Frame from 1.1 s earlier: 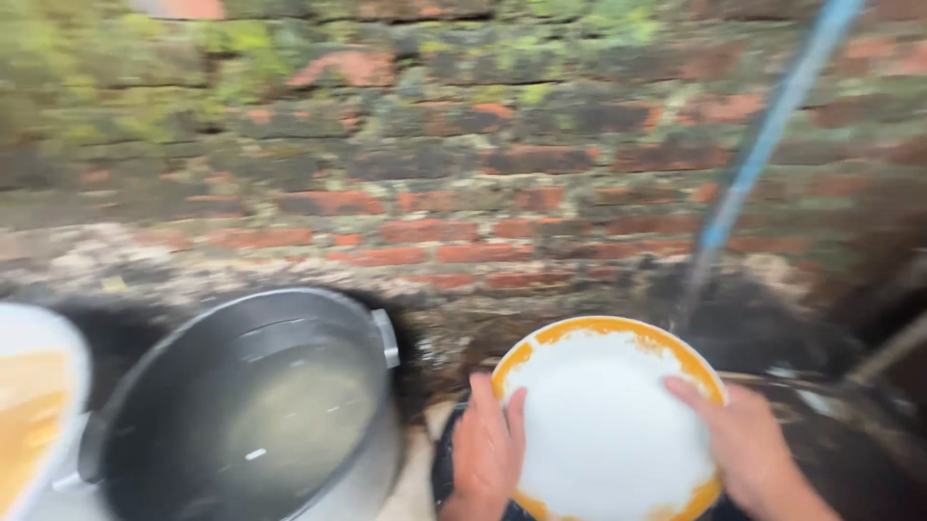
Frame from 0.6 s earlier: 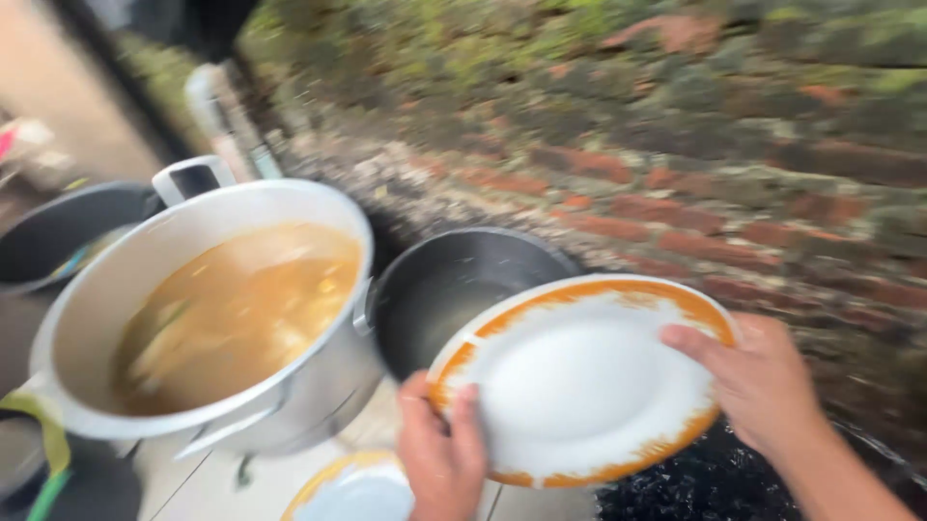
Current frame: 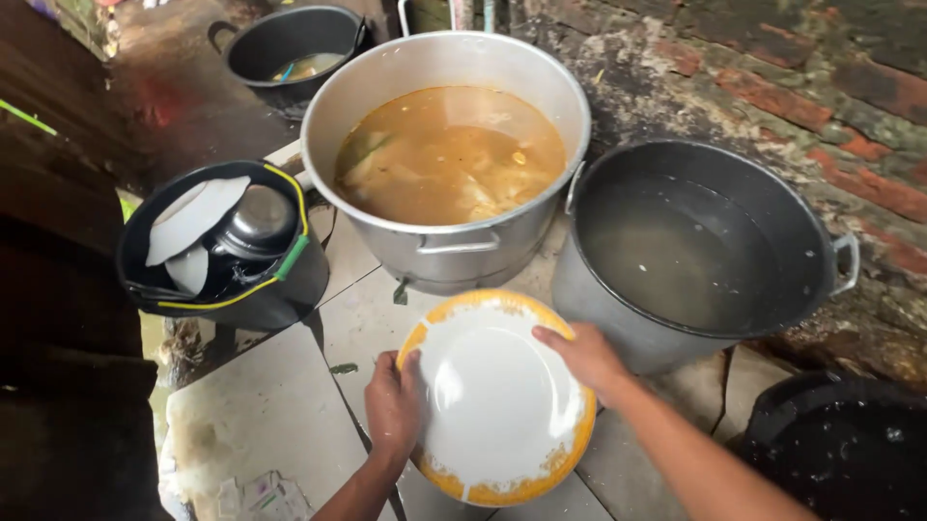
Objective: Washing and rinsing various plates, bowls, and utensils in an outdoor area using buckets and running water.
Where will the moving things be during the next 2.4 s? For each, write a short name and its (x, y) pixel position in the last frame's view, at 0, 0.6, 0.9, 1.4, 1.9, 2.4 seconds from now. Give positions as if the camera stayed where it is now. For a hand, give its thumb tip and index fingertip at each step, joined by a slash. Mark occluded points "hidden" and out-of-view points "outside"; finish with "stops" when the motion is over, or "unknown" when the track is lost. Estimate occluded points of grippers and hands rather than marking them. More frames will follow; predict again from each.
white plate with orange rim: (495, 397) (493, 401) (492, 392) (487, 395) (513, 338) hidden
left hand: (411, 350)/(409, 359) (430, 346)/(412, 349) (441, 348)/(422, 338) (440, 361)/(421, 342) (653, 414)/(647, 420) outside
right hand: (537, 331)/(546, 343) (543, 373)/(555, 357) (542, 371)/(563, 354) (540, 384)/(555, 374) (775, 395)/(762, 399) outside

